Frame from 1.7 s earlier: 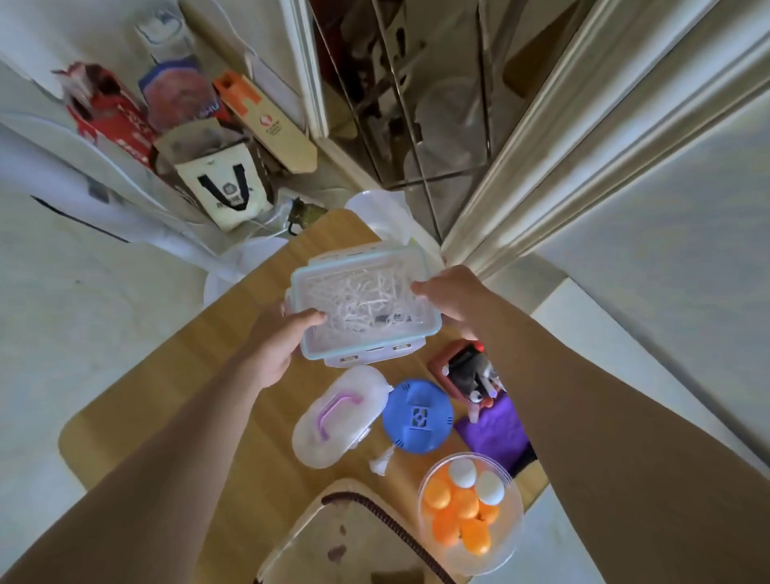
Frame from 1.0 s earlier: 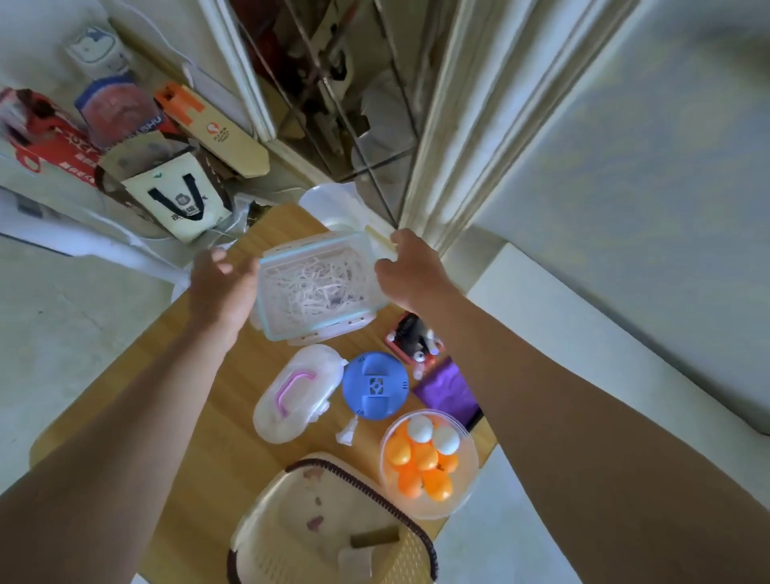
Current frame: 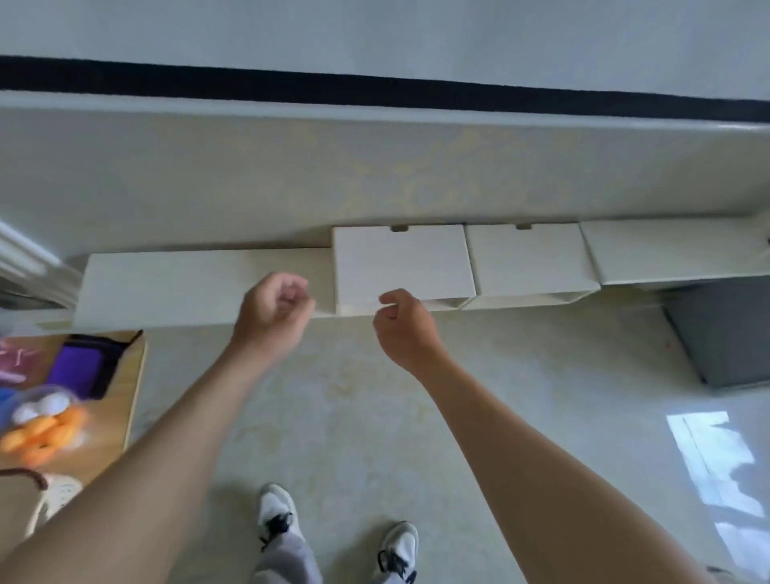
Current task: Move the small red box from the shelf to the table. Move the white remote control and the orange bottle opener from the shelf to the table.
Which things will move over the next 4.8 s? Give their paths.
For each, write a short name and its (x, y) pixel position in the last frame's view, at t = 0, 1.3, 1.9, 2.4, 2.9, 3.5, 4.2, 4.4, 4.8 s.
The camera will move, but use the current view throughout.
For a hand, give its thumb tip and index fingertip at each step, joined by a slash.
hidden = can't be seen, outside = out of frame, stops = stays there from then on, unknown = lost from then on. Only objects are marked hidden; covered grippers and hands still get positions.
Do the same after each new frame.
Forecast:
small red box: hidden (415, 301) (408, 330) (368, 347) (352, 355) (94, 484) outside outside outside
left hand: (310, 298)/(309, 288) (406, 299)/(406, 295) (410, 340)/(398, 314) (364, 356)/(358, 322) (353, 374)/(336, 338) (129, 499)/(106, 458) outside outside outside
right hand: (387, 317)/(378, 304) (420, 304)/(415, 293) (413, 331)/(414, 306) (371, 352)/(370, 326) (353, 373)/(352, 334) (153, 479)/(135, 440) outside outside outside

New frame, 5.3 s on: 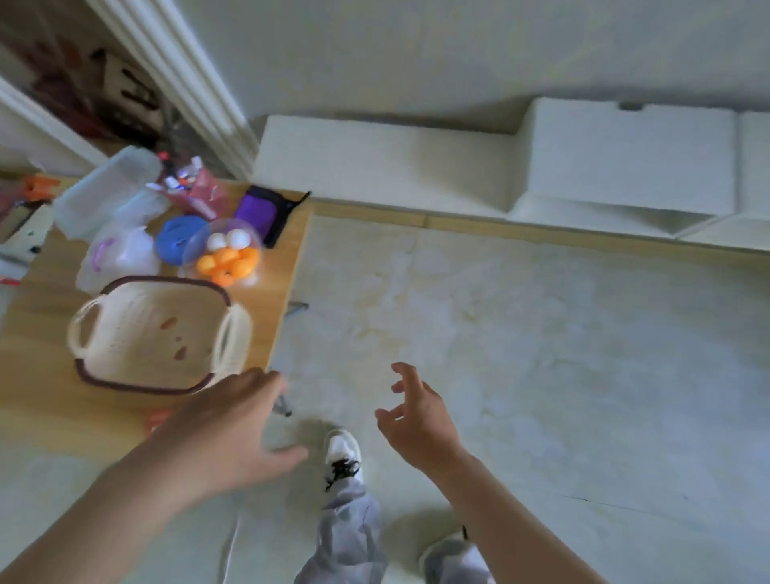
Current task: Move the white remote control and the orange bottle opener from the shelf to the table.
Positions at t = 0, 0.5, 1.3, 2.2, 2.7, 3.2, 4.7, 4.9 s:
white remote control: hidden hidden hidden hidden (750, 213) (764, 257) (413, 339) (333, 349)
orange corkscrew bottle opener: outside outside outside outside outside outside (579, 336) (499, 362)
left hand: (309, 454)/(289, 398) (651, 357)/(636, 327) (769, 276)/(769, 255) (747, 211)/(725, 195) (737, 216)/(740, 199) (763, 269)/outside (397, 332)/(406, 317) (319, 338)/(334, 322)
right hand: (382, 408)/(391, 365) (683, 363)/(708, 338) outside outside outside outside (574, 351)/(558, 325) (492, 375)/(485, 345)

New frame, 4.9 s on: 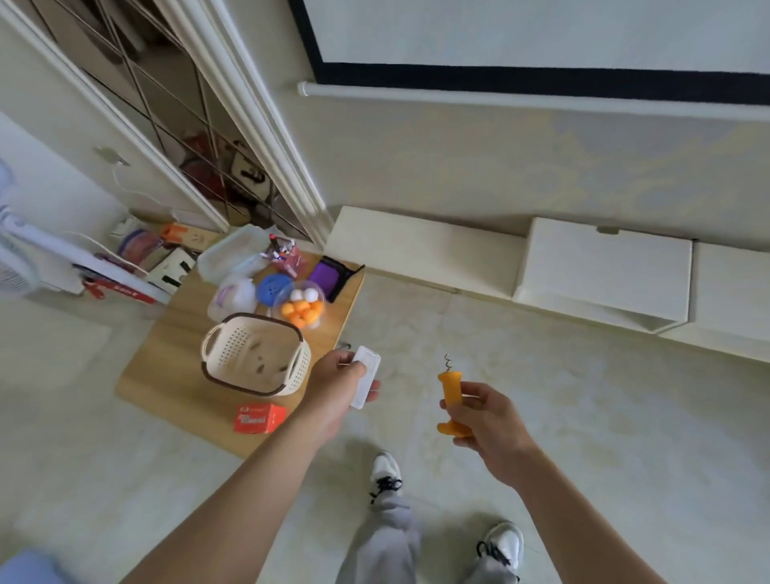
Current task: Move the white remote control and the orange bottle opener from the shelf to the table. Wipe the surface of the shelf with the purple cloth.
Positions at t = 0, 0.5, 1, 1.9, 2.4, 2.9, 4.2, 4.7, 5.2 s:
white remote control: (363, 376) (239, 343) (169, 367) (196, 385) (189, 380) (189, 380) hidden hidden hidden
orange corkscrew bottle opener: (452, 399) (288, 360) (169, 352) (195, 344) (206, 340) (206, 340) (206, 340) hidden hidden
purple cloth with black trim: (328, 278) (328, 278) (328, 278) (328, 278) (328, 278) (328, 278) (342, 278) (436, 267) (700, 505)
left hand: (357, 370)/(366, 362) (236, 335)/(241, 338) (163, 364)/(168, 357) (185, 379)/(186, 381) (178, 330)/(180, 329) (269, 281)/(272, 277) (337, 263)/(333, 262) (432, 246)/(448, 245) (740, 486)/(767, 480)
right hand: (447, 405)/(448, 388) (285, 373)/(294, 357) (167, 351)/(172, 343) (209, 349)/(214, 336) (185, 328)/(183, 320) (313, 303)/(308, 298) (391, 300)/(382, 293) (467, 303)/(465, 294) (739, 518)/(715, 474)

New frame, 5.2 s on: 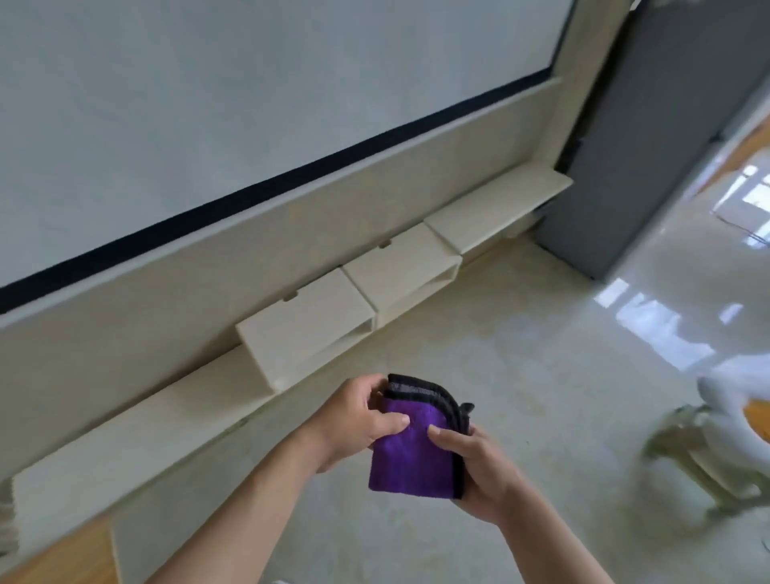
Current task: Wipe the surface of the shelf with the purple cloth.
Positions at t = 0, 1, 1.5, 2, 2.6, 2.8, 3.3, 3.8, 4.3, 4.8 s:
purple cloth with black trim: (416, 443) (510, 284) (561, 231) (582, 192) (513, 185) (512, 179) (519, 173) (524, 172) (512, 193) (511, 199)
left hand: (408, 419)/(415, 401) (422, 248)/(425, 250) (472, 214)/(476, 215) (502, 201)/(495, 203) (477, 221)/(475, 214) stops
right hand: (420, 437)/(406, 417) (510, 273)/(503, 273) (566, 217)/(556, 222) (588, 182)/(584, 179) (511, 182)/(507, 183) (512, 165)/(510, 175) (517, 171)/(518, 169) (521, 171)/(522, 163) (515, 192)/(510, 180) (515, 206)/(508, 201)

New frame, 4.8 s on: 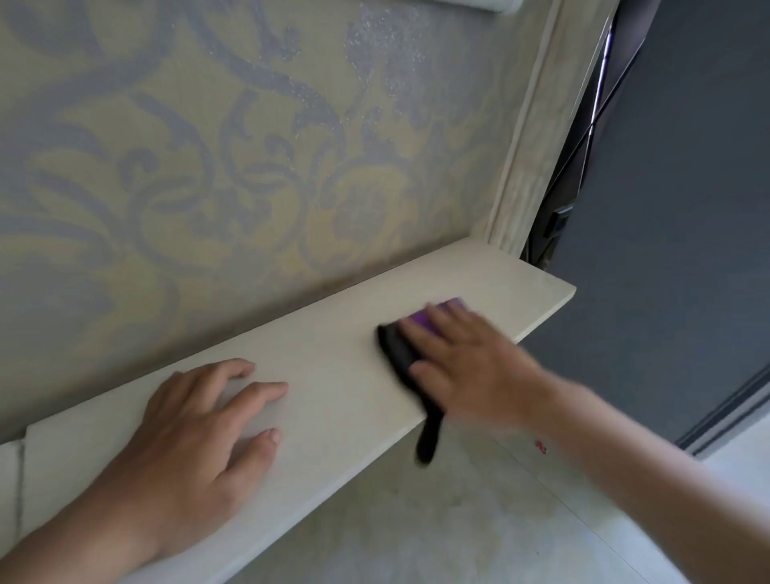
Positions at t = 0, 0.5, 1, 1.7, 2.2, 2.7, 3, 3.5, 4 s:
purple cloth with black trim: (419, 337) (401, 301) (366, 301) (194, 398) (217, 364) (296, 340) (54, 450) (40, 553) (240, 438)
left hand: (267, 433)/(281, 398) (268, 432)/(288, 379) (271, 429)/(275, 390) (72, 495)/(120, 431) (56, 503)/(58, 478) outside outside outside outside
right hand: (423, 367)/(411, 342) (387, 303)/(397, 274) (354, 309)/(362, 281) (175, 431)/(175, 368) (179, 392)/(209, 335) (271, 354)/(291, 312) outside/(27, 417) outside (220, 501)/(230, 446)

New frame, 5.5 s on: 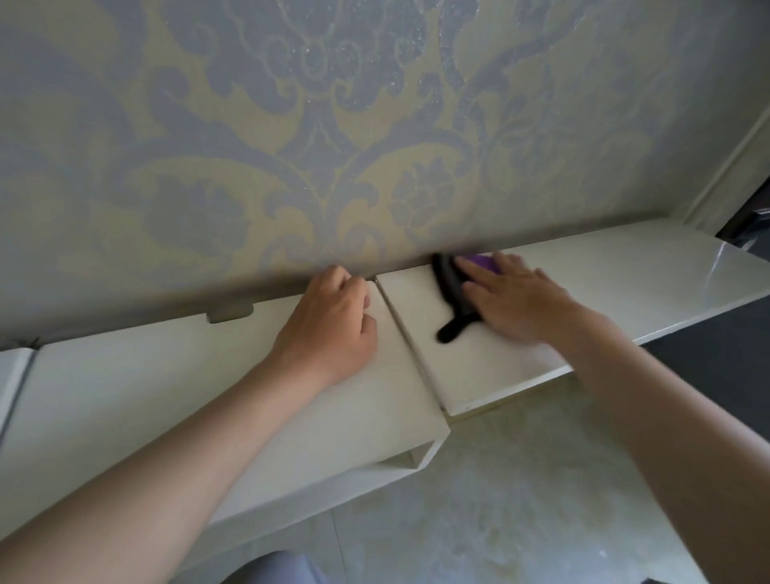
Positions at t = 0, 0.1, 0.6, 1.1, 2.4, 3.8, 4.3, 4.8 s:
purple cloth with black trim: (468, 275) (473, 276) (474, 275) (472, 273) (98, 366) (134, 467) (208, 436) (315, 413)
left hand: (356, 314)/(357, 310) (357, 316)/(355, 313) (356, 313)/(351, 314) (161, 390)/(165, 382) outside outside outside outside
right hand: (467, 283)/(459, 265) (475, 282)/(467, 255) (472, 281)/(465, 251) (464, 282)/(459, 252) (73, 397)/(79, 339) (106, 533)/(138, 442) (170, 505)/(219, 424) (301, 451)/(319, 403)

